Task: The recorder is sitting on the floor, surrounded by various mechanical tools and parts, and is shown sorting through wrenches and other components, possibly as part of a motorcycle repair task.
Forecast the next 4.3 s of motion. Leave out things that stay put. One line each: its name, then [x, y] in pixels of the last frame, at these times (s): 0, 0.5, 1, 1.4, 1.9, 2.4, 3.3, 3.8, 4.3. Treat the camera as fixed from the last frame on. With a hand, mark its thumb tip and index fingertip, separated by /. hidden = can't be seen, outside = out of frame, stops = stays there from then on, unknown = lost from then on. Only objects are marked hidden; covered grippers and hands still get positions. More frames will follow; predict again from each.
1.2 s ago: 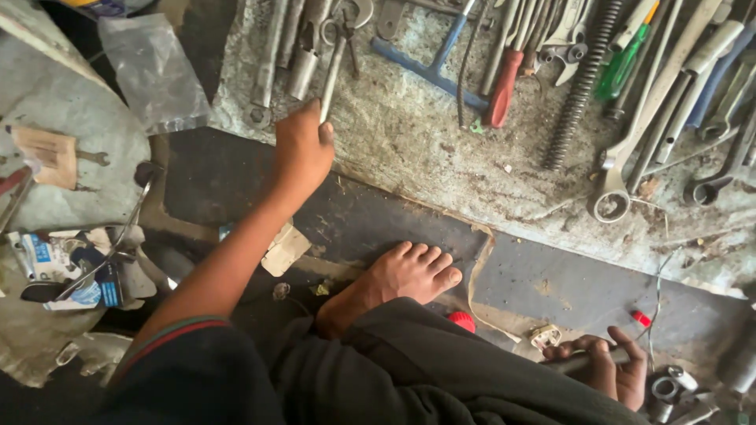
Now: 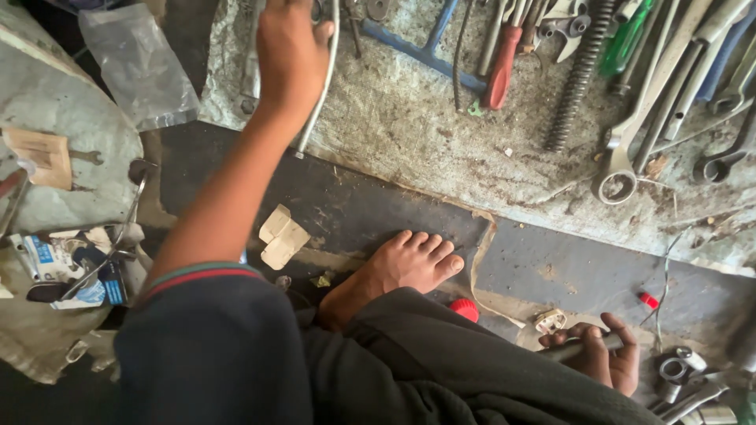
long bent steel rod wrench: [327, 73] [330, 56] [335, 43] [335, 43] [335, 43] [335, 43] hidden hidden hidden
short steel tube socket: [578, 346] [571, 348] [570, 349] [505, 247] [332, 78] [358, 87] hidden hidden hidden
left hand: [331, 31]/outside [314, 114]/[305, 102] [318, 99]/[303, 91] [511, 255]/[512, 235] [349, 99]/[322, 78] [349, 128]/[351, 97] [463, 248]/[444, 246] [475, 253]/[466, 250] [563, 225]/[594, 192]
right hand: [596, 334]/[610, 319] [584, 335]/[598, 319] [586, 334]/[598, 318] [569, 292]/[601, 242] [583, 324]/[593, 297] [586, 339]/[587, 314] [633, 381]/[647, 370] outside [687, 422]/outside

